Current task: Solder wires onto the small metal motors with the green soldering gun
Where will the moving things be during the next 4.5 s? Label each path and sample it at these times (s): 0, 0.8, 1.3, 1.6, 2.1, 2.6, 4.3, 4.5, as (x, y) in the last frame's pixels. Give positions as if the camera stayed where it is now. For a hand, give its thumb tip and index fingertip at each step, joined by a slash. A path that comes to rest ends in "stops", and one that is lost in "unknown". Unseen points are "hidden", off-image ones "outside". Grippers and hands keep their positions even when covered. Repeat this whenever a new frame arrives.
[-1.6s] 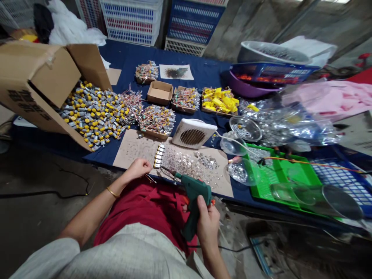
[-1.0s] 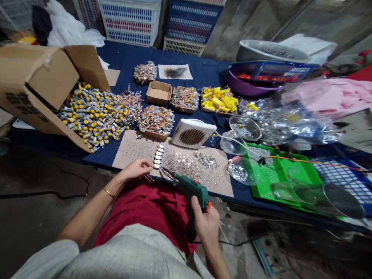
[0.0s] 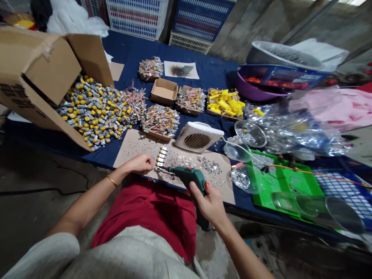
green soldering gun: (191, 178) (189, 178) (202, 195) (205, 196) (208, 197) (213, 201) (214, 181) (212, 182)
left hand: (152, 168)/(152, 169) (151, 168)/(152, 169) (151, 168)/(151, 169) (151, 168)/(151, 169) (145, 173)/(155, 167) unknown
right hand: (190, 182)/(196, 197) (185, 184)/(196, 196) (204, 196)/(207, 214) (206, 198)/(205, 211) (208, 199)/(210, 216) (213, 203)/(211, 216) (214, 185)/(213, 190) (211, 183)/(209, 188)

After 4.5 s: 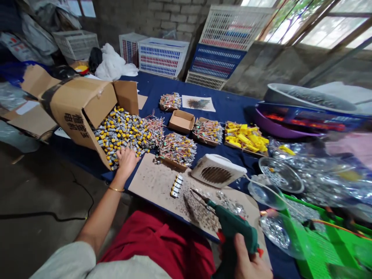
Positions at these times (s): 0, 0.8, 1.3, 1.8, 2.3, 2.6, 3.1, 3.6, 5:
green soldering gun: (234, 228) (269, 277) (262, 269) outside outside outside outside outside outside
thin wire lead: hidden hidden hidden (193, 233) (197, 249) (201, 243) stops
left hand: (140, 154)/(136, 154) (183, 214)/(183, 208) (188, 217)/(190, 219) (205, 219)/(200, 214) (211, 231)/(208, 235) (212, 222)/(209, 226) (213, 221)/(208, 224) (211, 221)/(208, 224) (210, 221)/(207, 224)
right hand: (233, 229)/(230, 236) outside/(255, 278) (270, 273)/(248, 271) outside outside outside outside outside outside

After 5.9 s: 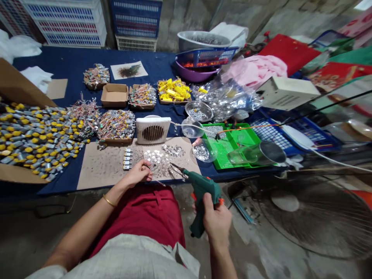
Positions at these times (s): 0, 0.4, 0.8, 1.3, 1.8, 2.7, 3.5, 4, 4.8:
green soldering gun: (203, 189) (161, 160) (195, 184) (204, 204) (202, 200) (195, 193) (205, 197) stops
thin wire lead: (157, 181) (149, 180) (156, 196) (165, 198) (165, 196) stops
left hand: (154, 170)/(152, 168) (147, 174)/(146, 175) (154, 179)/(155, 180) (165, 182)/(161, 188) (164, 183)/(162, 187) stops
right hand: (203, 191)/(196, 200) (172, 156)/(157, 158) (202, 184)/(188, 184) (202, 209)/(203, 221) (200, 204)/(201, 214) (191, 198)/(196, 206) (202, 205)/(203, 209) (203, 204)/(205, 211) (205, 203)/(207, 213)

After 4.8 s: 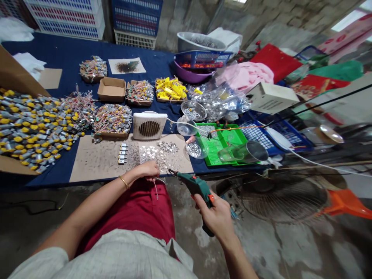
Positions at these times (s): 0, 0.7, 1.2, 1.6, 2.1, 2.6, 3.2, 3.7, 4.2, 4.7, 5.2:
green soldering gun: (197, 188) (154, 164) (152, 163) (151, 164) (152, 167) (146, 168) (141, 160) (135, 157) (126, 154) (139, 158) (156, 168)
thin wire lead: (156, 188) (108, 167) (111, 168) (111, 167) (109, 169) (115, 163) hidden hidden hidden hidden (114, 164)
left hand: (158, 176)/(156, 179) (104, 161)/(104, 153) (112, 158)/(112, 160) (109, 157)/(110, 159) (106, 157)/(107, 160) (112, 162)/(113, 164) (114, 158)/(115, 161) stops
right hand: (196, 194)/(198, 203) (154, 165)/(154, 177) (152, 165)/(156, 179) (151, 166)/(155, 180) (154, 169)/(158, 183) (145, 172)/(150, 184) (140, 165)/(152, 178) (132, 162)/(142, 171) (122, 160)/(136, 169) (136, 164)/(149, 176) (157, 170)/(165, 186)

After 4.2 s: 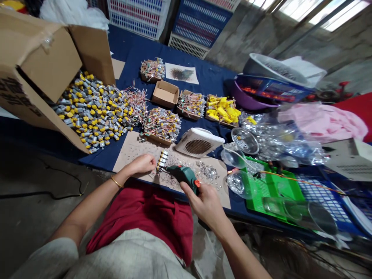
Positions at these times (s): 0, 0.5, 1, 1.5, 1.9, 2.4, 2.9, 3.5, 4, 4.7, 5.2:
green soldering gun: (184, 175) (198, 185) (210, 201) (213, 204) (211, 204) (204, 202) (191, 200) (188, 199) (184, 203) (200, 204) (202, 203)
thin wire lead: hidden hidden (154, 171) (154, 172) (150, 174) (151, 181) (157, 174) (157, 175) (157, 176) (156, 171) (156, 171)
left hand: (154, 166)/(154, 168) (154, 167)/(154, 169) (156, 168)/(153, 169) (156, 169)/(154, 170) (148, 167)/(153, 167) (151, 176)/(149, 177) (155, 170)/(154, 170) stops
right hand: (182, 182)/(191, 195) (197, 193)/(205, 210) (214, 206)/(215, 226) (216, 209)/(216, 228) (214, 208)/(212, 225) (207, 206)/(204, 223) (192, 207)/(188, 215) (188, 205)/(182, 206) (180, 210)/(180, 200) (200, 207)/(192, 215) (202, 206)/(192, 204)

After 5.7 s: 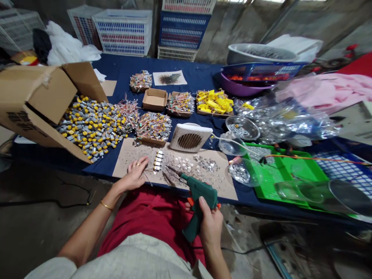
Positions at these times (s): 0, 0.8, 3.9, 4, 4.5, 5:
green soldering gun: (200, 195) (209, 190) (213, 180) (214, 183) (209, 183) (206, 188)
thin wire lead: hidden hidden (117, 114) (117, 136) (121, 155) (119, 158)
left hand: (145, 174)/(152, 162) (150, 154)/(149, 160) (117, 112)/(118, 109) (119, 125)/(121, 123) (118, 153)/(117, 154) (121, 149)/(122, 151)
right hand: (199, 194)/(193, 195) (208, 191)/(201, 192) (216, 181)/(207, 182) (215, 182)/(208, 182) (209, 182)/(206, 182) (207, 187)/(200, 187)

